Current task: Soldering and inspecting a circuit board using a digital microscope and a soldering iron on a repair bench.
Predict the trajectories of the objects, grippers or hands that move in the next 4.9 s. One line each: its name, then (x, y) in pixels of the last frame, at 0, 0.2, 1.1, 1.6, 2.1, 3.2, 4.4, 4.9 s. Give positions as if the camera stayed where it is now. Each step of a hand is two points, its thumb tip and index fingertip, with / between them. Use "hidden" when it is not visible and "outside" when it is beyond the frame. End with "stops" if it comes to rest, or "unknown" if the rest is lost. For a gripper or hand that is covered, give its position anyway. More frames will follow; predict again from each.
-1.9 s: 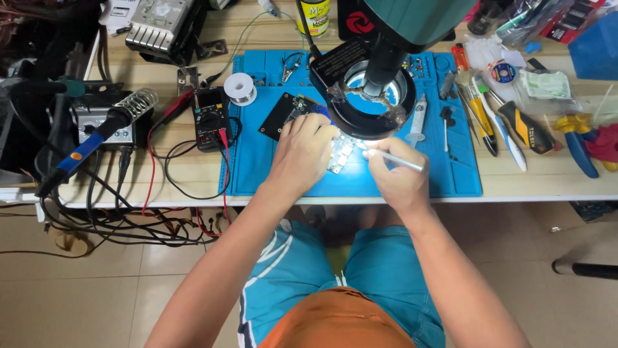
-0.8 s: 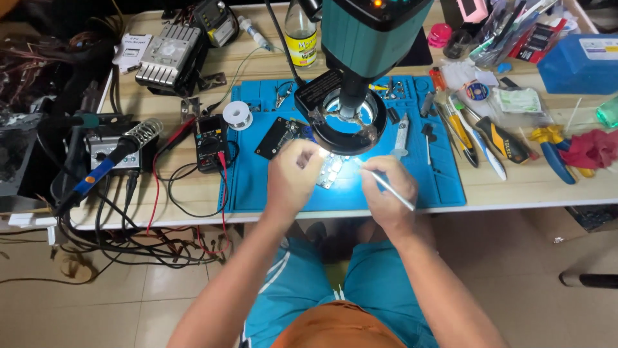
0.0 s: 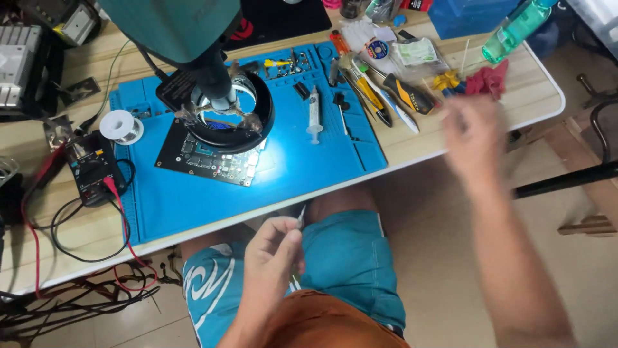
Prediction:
silver craft knife: (300, 224) (307, 229) (326, 228) (314, 232) (302, 235) (312, 254) (305, 249) (318, 233)
red cloth: (488, 80) (485, 81) (355, 198) (302, 231) (313, 207) (345, 194) (458, 67) (458, 67)
left hand: (296, 229)/(299, 229) (304, 239)/(306, 238) (326, 233)/(322, 232) (300, 245)/(295, 249) (302, 241)/(299, 238) (306, 257)/(313, 263) (300, 252)/(311, 243) (287, 203)/(285, 204)
right hand: (445, 115)/(445, 105) (470, 81)/(482, 90) (369, 210)/(368, 197) (310, 234)/(305, 220) (330, 197)/(332, 196) (358, 194)/(352, 182) (473, 120)/(483, 107) (299, 228)/(292, 209)

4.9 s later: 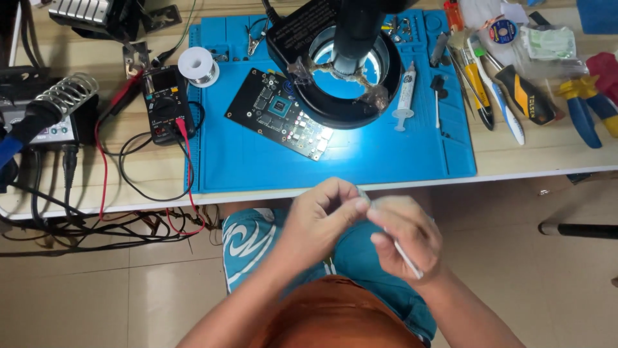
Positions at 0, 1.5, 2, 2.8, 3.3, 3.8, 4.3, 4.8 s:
silver craft knife: (396, 244) (382, 144) (378, 143) stops
left hand: (366, 200)/(361, 199) (305, 129)/(315, 112) (307, 132)/(311, 117) (309, 133)/(311, 123) (308, 134)/(309, 126) (308, 133)/(309, 127) (309, 135)/(308, 131) (308, 135)/(308, 132)
right hand: (375, 232)/(372, 208) (359, 133)/(355, 144) (354, 133)/(354, 148) (350, 133)/(351, 148) (349, 135)/(351, 147) (350, 133)/(348, 142) stops

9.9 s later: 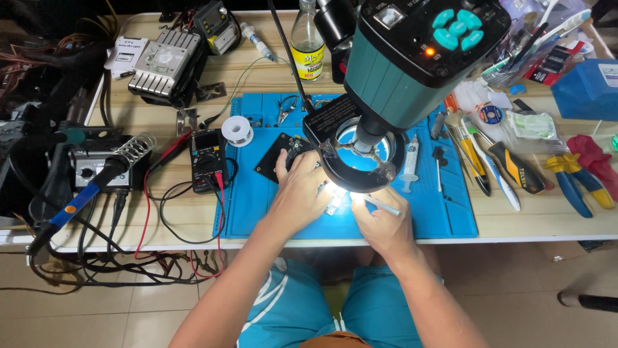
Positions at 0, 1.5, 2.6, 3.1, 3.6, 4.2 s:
left hand: (327, 189)/(329, 187) (328, 180)/(334, 180) (327, 178)/(330, 175) (328, 182)/(333, 173) (327, 179)/(337, 165) (313, 164)/(313, 168)

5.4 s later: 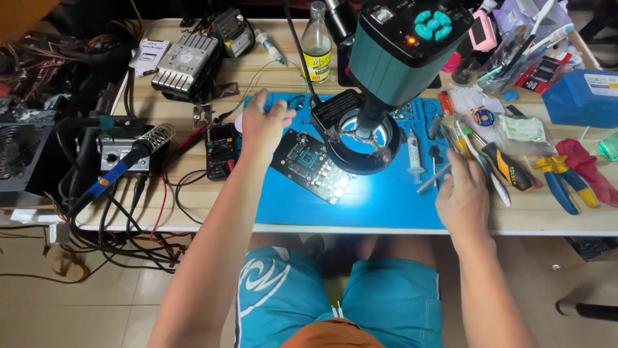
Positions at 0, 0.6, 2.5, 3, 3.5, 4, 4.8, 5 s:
silver craft knife: (436, 177) (426, 167) stops
blue soldering iron: (112, 175) (112, 175) (199, 307) (395, 266) (419, 229) (408, 214) (406, 220) (404, 221)
left hand: (281, 100)/(266, 90) (203, 254)/(203, 250) outside (397, 313)/(394, 310) (354, 216)/(341, 190) (344, 204)/(324, 164) stops
right hand: (452, 175)/(449, 150) (459, 177)/(453, 163) (432, 271)/(414, 267) (371, 280)/(397, 263) (401, 216)/(404, 203) (382, 193)/(386, 186) (378, 204)/(380, 195) (375, 203)/(377, 196)

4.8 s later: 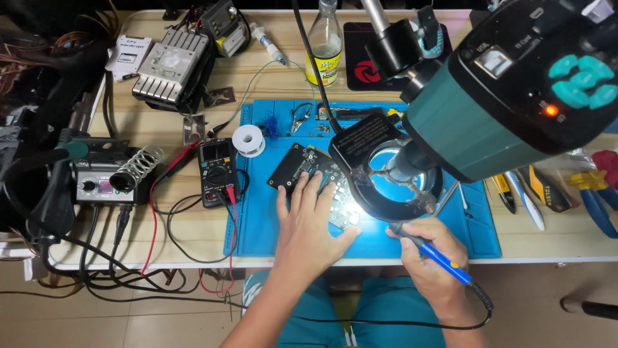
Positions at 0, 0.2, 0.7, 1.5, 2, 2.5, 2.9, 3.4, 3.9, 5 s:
blue soldering iron: (433, 253) (431, 255) (426, 258) (408, 269) (417, 262) stops
right hand: (402, 238)/(404, 227) (399, 238)/(401, 229) (398, 240)/(397, 232) (383, 242)/(392, 240) (390, 235)/(399, 234) stops

